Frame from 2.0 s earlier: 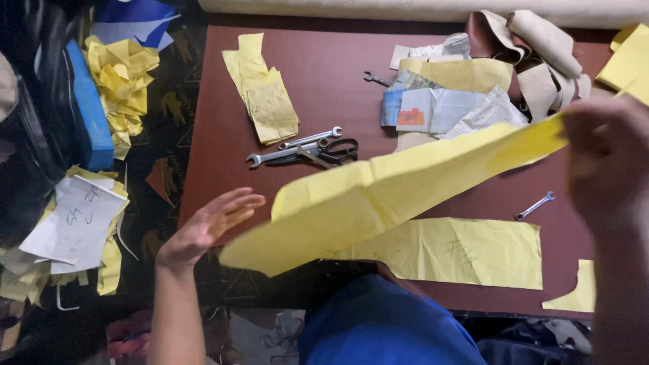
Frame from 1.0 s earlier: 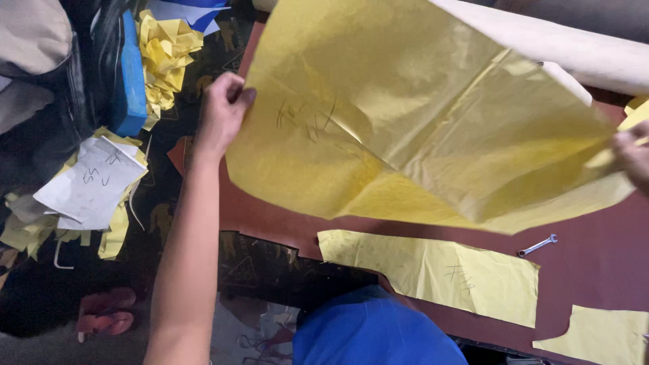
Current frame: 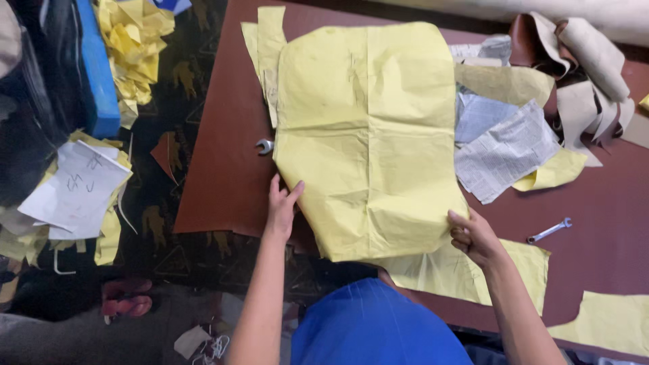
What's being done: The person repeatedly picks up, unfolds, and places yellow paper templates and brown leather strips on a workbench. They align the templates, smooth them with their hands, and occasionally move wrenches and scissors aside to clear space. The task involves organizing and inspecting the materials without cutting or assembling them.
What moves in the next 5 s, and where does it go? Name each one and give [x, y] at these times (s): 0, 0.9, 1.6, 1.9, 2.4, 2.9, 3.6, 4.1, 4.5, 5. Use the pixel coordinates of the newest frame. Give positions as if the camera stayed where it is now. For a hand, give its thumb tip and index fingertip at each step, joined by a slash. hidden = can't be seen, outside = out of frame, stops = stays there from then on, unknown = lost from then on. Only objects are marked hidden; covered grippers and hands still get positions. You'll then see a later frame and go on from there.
large yellow paper template: [367, 137] [360, 143] [357, 150] [356, 148] [358, 154] [361, 152] [360, 152] [360, 146] [361, 151] [360, 160]
left hand: [300, 185]/[286, 172] [277, 229]/[271, 213] [272, 224]/[258, 204] [319, 233]/[307, 205] [283, 236]/[273, 213] [279, 235]/[262, 207] [277, 242]/[266, 206] [288, 227]/[271, 197] [387, 201]/[392, 178] [363, 109]/[360, 91]
right hand: [452, 210]/[453, 208] [436, 232]/[441, 230] [439, 243]/[447, 232] [432, 246]/[443, 225] [436, 248]/[451, 223] [434, 252]/[448, 229] [426, 259]/[445, 227] [428, 264]/[447, 232] [431, 269]/[448, 237] [425, 279]/[444, 245]

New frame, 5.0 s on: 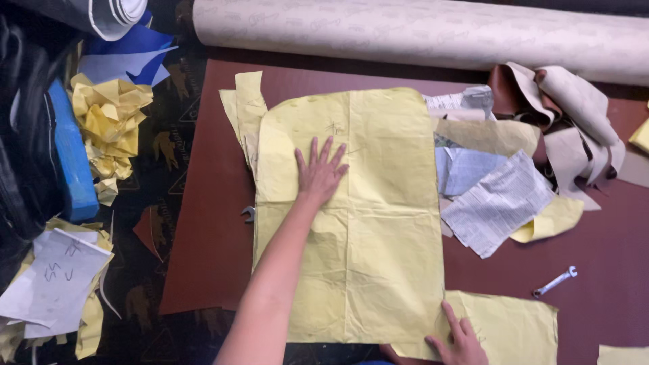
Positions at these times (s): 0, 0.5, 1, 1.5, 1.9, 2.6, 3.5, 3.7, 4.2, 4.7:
large yellow paper template: [349, 213] [355, 226] [349, 216] [355, 219] [377, 235] [598, 299] [450, 301] [419, 299] [403, 254] [378, 254]
left hand: [348, 164]/[344, 142] [317, 129]/[308, 109] [253, 199]/[236, 187] [275, 223]/[259, 191] [215, 228]/[211, 212] unknown
right hand: [427, 339]/[445, 299] [423, 333]/[440, 300] [435, 289]/[457, 266] [434, 234]/[437, 235] [540, 264]/[538, 257] outside/[568, 349] [568, 353]/[568, 334] [494, 361]/[488, 328] [459, 343]/[446, 331] [452, 336]/[444, 302]

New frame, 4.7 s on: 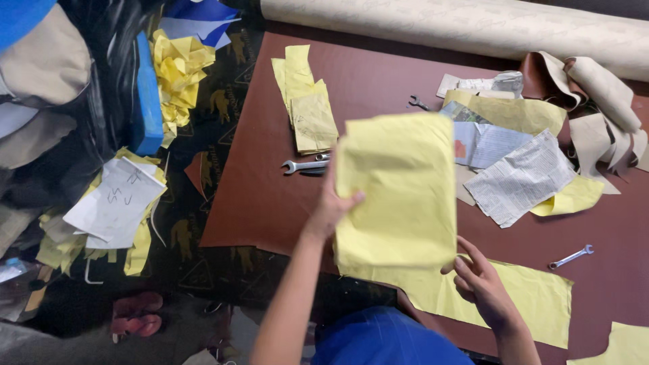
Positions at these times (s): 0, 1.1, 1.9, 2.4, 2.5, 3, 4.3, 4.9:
large yellow paper template: [396, 193] [382, 98] stops
long notched yellow template: [456, 294] [456, 294] [470, 279] [467, 280] [467, 280] [469, 282] [466, 281] [504, 286]
left hand: [363, 194]/[337, 141] [328, 159]/[320, 134] [362, 256]/[354, 237] [354, 241]/[350, 234] [352, 240]/[348, 230] [346, 239]/[340, 228] [361, 261]/[346, 239] [409, 274]/[400, 258]
right hand: [455, 263]/[449, 244] [443, 309]/[451, 290] [549, 295]/[571, 283] [550, 297]/[566, 279] [550, 299]/[566, 279] [550, 300]/[567, 280] [541, 313]/[554, 276] [560, 317]/[574, 297]

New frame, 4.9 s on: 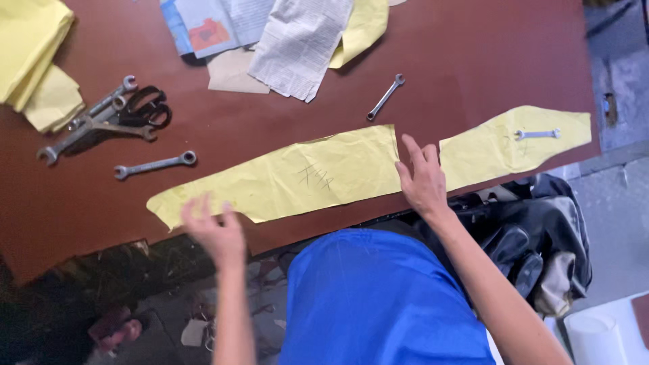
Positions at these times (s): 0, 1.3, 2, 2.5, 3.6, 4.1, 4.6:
folded wide yellow paper strip: [362, 30] [385, 31] [439, 59] [531, 87] outside outside outside
narrow yellow paper strip: hidden hidden hidden hidden hidden [67, 109] [50, 110]
left hand: [230, 208]/[210, 198] [389, 56]/[368, 26] [392, 47]/[367, 24] [521, 114]/[500, 82] [287, 30]/[240, 0] [95, 117]/[81, 95] [84, 113]/[84, 106]
right hand: [398, 169]/[406, 140] [527, 122]/[521, 114] [491, 118]/[471, 120] [535, 84]/[512, 75] [433, 154]/[429, 146] unknown

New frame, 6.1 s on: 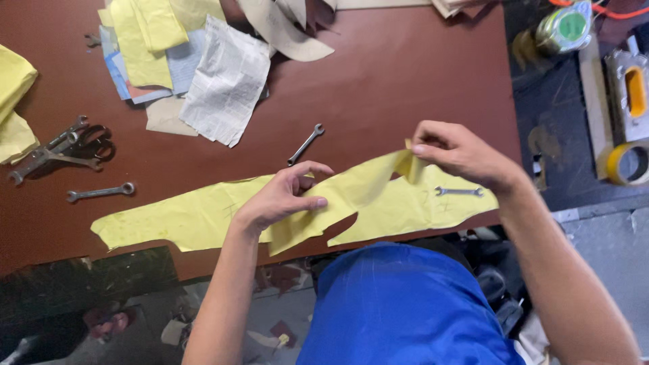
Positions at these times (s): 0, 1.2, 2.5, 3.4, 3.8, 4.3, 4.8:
curved yellow template with pointed tail: [416, 206] [416, 206] [416, 206] [430, 192] [429, 191] [428, 193] [445, 187]
narrow yellow paper strip: [347, 195] [498, 104] [413, 141] [418, 133] stops
left hand: [323, 202]/[328, 178] [453, 151]/[455, 121] [336, 154]/[321, 145] [374, 215]/[365, 198] [364, 214]/[354, 200] [343, 215]/[337, 207] [297, 244]/[276, 232]
right hand: [414, 152]/[415, 153] [574, 57]/[564, 41] [494, 122]/[500, 110] [502, 191]/[511, 165] [511, 180]/[516, 173] [519, 180]/[526, 173] [450, 177]/[450, 168]

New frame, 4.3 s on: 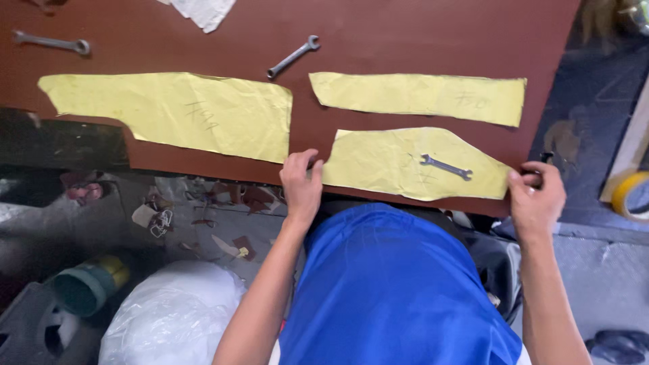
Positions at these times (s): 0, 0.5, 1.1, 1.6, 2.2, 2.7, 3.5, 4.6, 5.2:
long notched yellow template: [177, 112] [177, 112] [135, 117] [125, 108] [86, 75] [199, 91] [229, 92] outside outside
curved yellow template with pointed tail: [411, 164] [431, 162] [431, 162] [431, 162] [431, 162] [431, 162] [431, 162] [497, 177] [221, 122]
small open-ended silver wrench: [446, 167] [446, 167] [446, 167] [446, 167] [446, 167] [446, 167] [489, 151] outside hidden
left hand: [316, 165]/[312, 154] [264, 183]/[244, 164] [184, 135]/[171, 110] [98, 104]/[81, 91] [176, 128]/[180, 114] [191, 115]/[149, 76] [230, 86]/[224, 72] [118, 12]/[109, 4] [130, 54]/[139, 41]
right hand: [513, 176]/[523, 171] [437, 150]/[440, 141] [291, 143]/[312, 116] [299, 135]/[318, 119] [361, 149]/[384, 139] [439, 180]/[474, 173] [482, 164]/[502, 139] [486, 180]/[496, 182] [207, 140]/[198, 125]

